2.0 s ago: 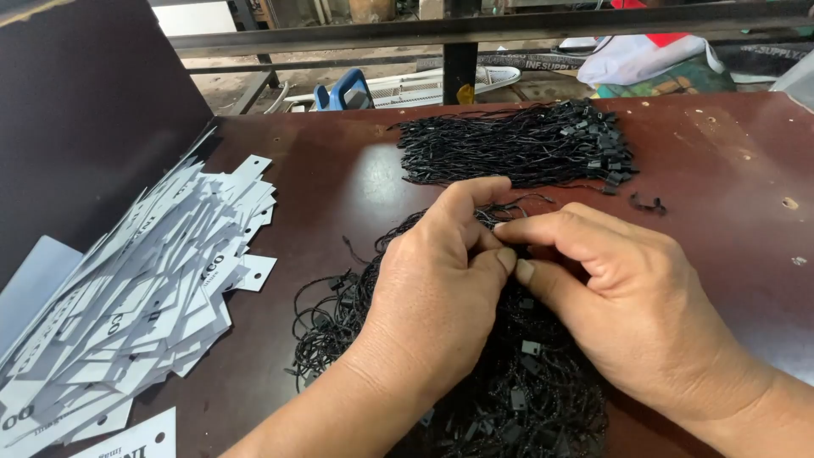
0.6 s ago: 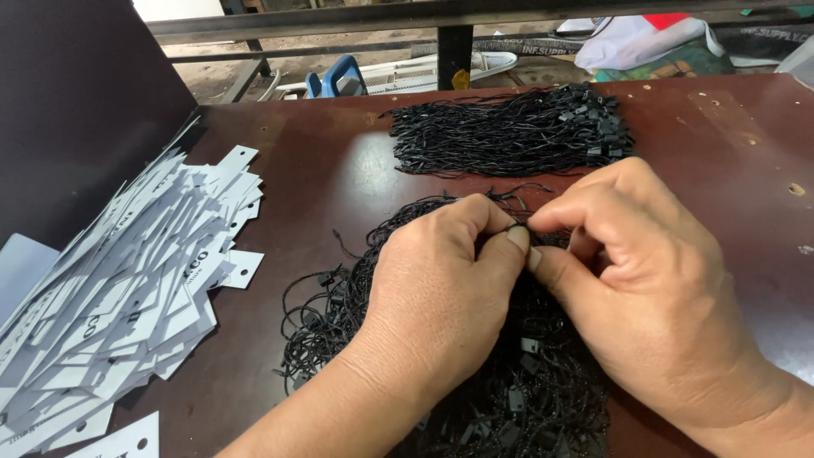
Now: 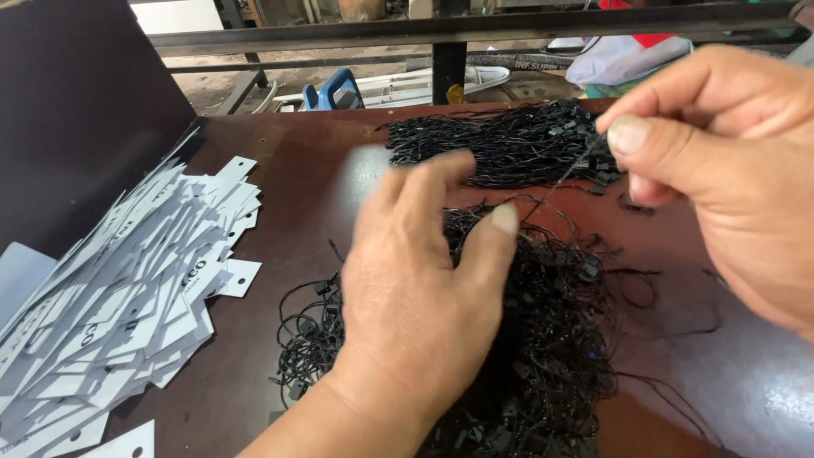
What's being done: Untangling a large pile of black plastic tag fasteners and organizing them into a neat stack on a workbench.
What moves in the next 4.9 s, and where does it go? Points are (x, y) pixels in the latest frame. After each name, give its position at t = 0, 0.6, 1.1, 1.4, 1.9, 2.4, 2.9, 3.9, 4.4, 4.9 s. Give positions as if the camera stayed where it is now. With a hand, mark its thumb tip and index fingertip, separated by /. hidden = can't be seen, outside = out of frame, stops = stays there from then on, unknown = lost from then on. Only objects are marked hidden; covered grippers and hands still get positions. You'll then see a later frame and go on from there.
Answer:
black string tag fastener: (555, 188) (594, 97) (667, 127) (617, 164) (541, 172) (486, 137) (510, 112) (503, 113) hidden hidden
left hand: (507, 216)/(479, 169) (492, 141)/(477, 190) (568, 268)/(556, 281) (542, 197)/(529, 258) (431, 185)/(428, 229) (374, 117)/(384, 146) (404, 115)/(400, 135) (411, 125)/(414, 124) (389, 109)/(398, 117) (472, 244)/(464, 263)
right hand: (603, 135)/(603, 127) (701, 69)/(694, 69) (788, 16)/outside (684, 137)/(686, 130) (551, 192)/(549, 212) (601, 147)/(586, 155) (614, 99)/(616, 104) (588, 105)/(591, 104) (615, 84)/(618, 77) (544, 281)/(549, 286)

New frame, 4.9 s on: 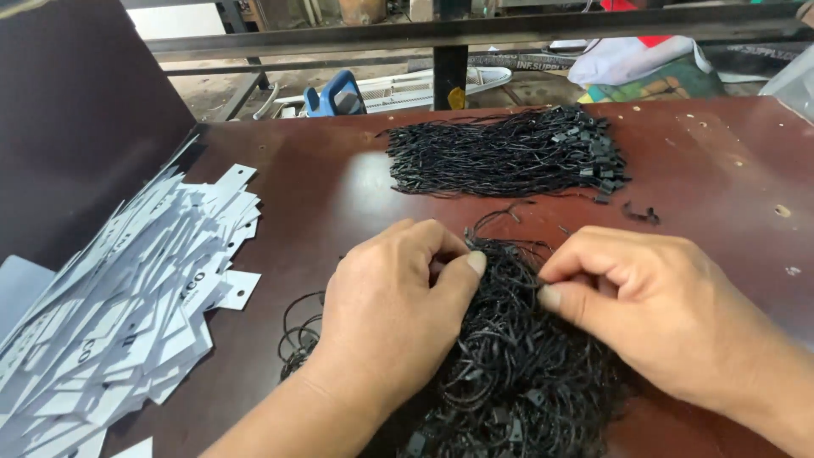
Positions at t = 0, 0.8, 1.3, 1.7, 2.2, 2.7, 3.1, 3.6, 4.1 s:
black string tag fastener: (534, 282) (565, 258) (593, 244) (645, 225) (654, 141) (602, 84) (521, 132) (505, 126) (499, 129)
left hand: (473, 259)/(465, 277) (460, 260)/(459, 276) (592, 264)/(575, 204) (524, 270)/(518, 281) (607, 223)/(608, 272) (432, 158)/(442, 196) (408, 146)/(392, 167) (400, 140)/(398, 148) (395, 145)/(401, 152)
right hand: (547, 295)/(552, 300) (606, 252)/(575, 247) (614, 232)/(588, 218) (739, 161)/(714, 159) (745, 47)/(720, 42) outside (638, 116)/(646, 102) (604, 110)/(607, 117) (599, 119)/(596, 121)

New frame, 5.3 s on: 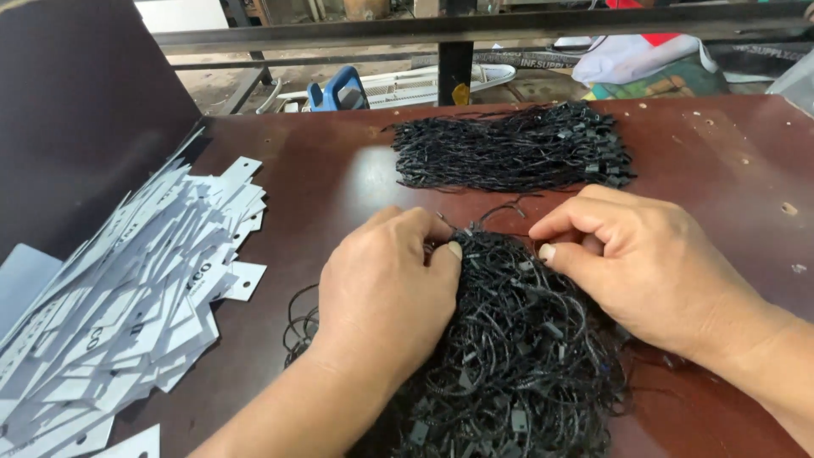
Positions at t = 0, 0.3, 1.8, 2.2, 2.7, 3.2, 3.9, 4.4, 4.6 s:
left hand: (443, 250)/(451, 249) (443, 247)/(448, 247) (444, 245)/(449, 252) (459, 235)/(455, 248) (443, 221)/(446, 237) (494, 275)/(477, 266) (489, 271)/(472, 270) (508, 262)/(487, 251) (507, 273)/(488, 265)
right hand: (550, 251)/(537, 251) (553, 257)/(525, 240) (574, 264)/(566, 246) (593, 247)/(579, 246) (594, 245)/(579, 239) (531, 221)/(508, 216) (608, 202)/(584, 204) (574, 228)/(550, 231) (553, 228)/(534, 228)

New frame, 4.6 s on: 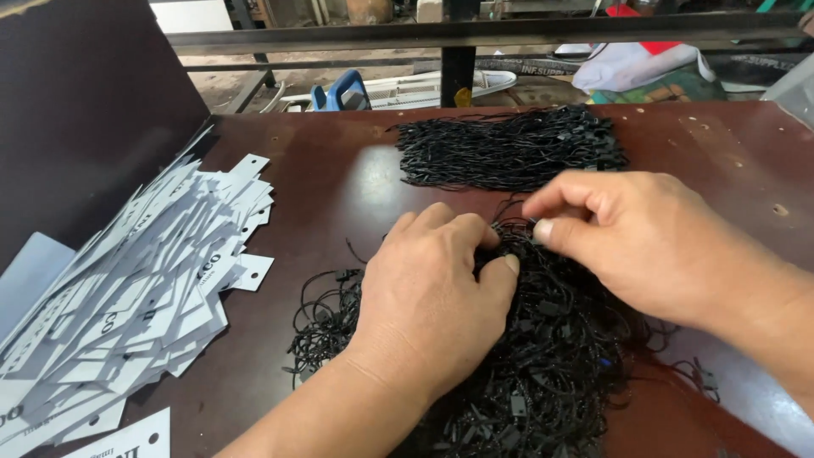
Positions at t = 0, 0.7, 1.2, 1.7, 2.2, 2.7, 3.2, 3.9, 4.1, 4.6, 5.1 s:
black string tag fastener: (524, 226) (564, 209) (652, 87) (526, 133) (515, 131) hidden hidden hidden hidden hidden hidden
left hand: (504, 260)/(485, 253) (506, 242)/(494, 244) (582, 163)/(564, 220) (413, 146)/(414, 162) (417, 135)/(425, 141) (512, 205)/(482, 211) (480, 233)/(480, 249) (421, 188)/(425, 197) (479, 213)/(486, 221) (484, 255)/(476, 256) (489, 208)/(488, 217)
right hand: (548, 217)/(530, 218) (617, 154)/(616, 149) (754, 15)/(735, 6) (641, 127)/(645, 130) (603, 126)/(603, 128) (584, 170)/(571, 157) (577, 216)/(561, 209) (576, 219)/(575, 232) (581, 212)/(571, 214) (579, 209)/(576, 229) (588, 202)/(585, 220)

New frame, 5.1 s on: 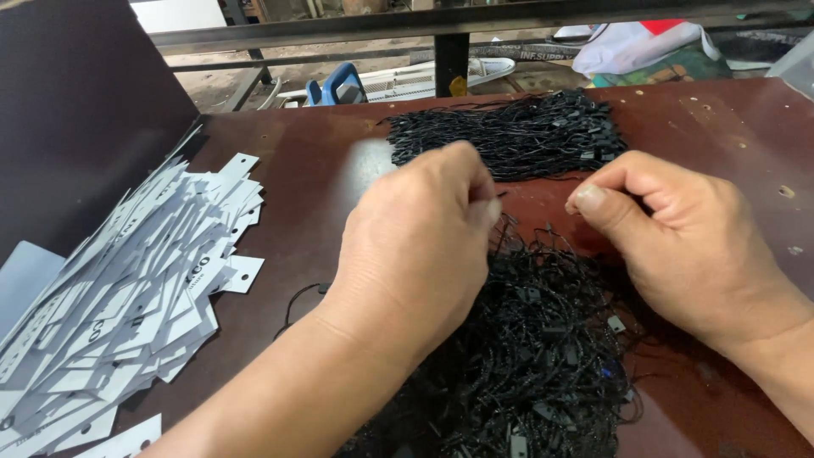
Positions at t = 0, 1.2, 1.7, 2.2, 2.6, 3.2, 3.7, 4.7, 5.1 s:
black string tag fastener: hidden (540, 196) (578, 134) (555, 160) (518, 129) (508, 124) (506, 122) hidden hidden
black string tag fastener: hidden hidden hidden hidden hidden hidden hidden (506, 218) (572, 176)
left hand: (479, 203)/(478, 212) (481, 219)/(501, 206) (535, 172)/(542, 200) (444, 177)/(452, 209) (405, 144)/(399, 167) (405, 136)/(410, 141) (395, 132)/(404, 139) (423, 204)/(439, 211) (575, 192)/(562, 214)
right hand: (583, 193)/(581, 212) (588, 137)/(567, 148) (632, 76)/(627, 56) (678, 121)/(645, 135) (642, 111)/(627, 108) (610, 111)/(601, 108) (625, 108)/(608, 103) (555, 215)/(544, 207) (575, 156)/(590, 128)

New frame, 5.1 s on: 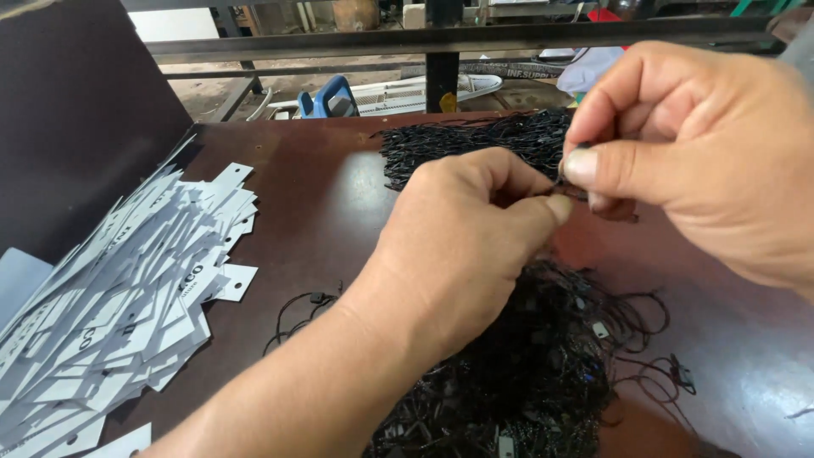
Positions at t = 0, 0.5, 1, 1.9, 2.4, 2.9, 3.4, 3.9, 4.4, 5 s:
black string tag fastener: (560, 187) (581, 165) (588, 122) (503, 139) (496, 150) hidden hidden hidden hidden hidden
black string tag fastener: hidden hidden hidden hidden hidden hidden hidden (466, 247) (493, 209) (544, 142)
left hand: (563, 202)/(551, 223) (575, 193)/(558, 177) (480, 256)/(486, 267) (396, 146)/(399, 158) (397, 158)/(405, 160) (472, 245)/(453, 254) (453, 275)/(457, 278) (458, 276)/(455, 282) (485, 226)/(469, 205) (414, 157)/(415, 186)
right hand: (562, 169)/(576, 144) (599, 100)/(607, 83) (723, 55)/(703, 34) (603, 134)/(606, 137) (586, 140)/(586, 142) (571, 267)/(558, 256) (569, 257)/(550, 246) (483, 232)/(485, 240) (541, 185)/(532, 172) (677, 127)/(663, 120)

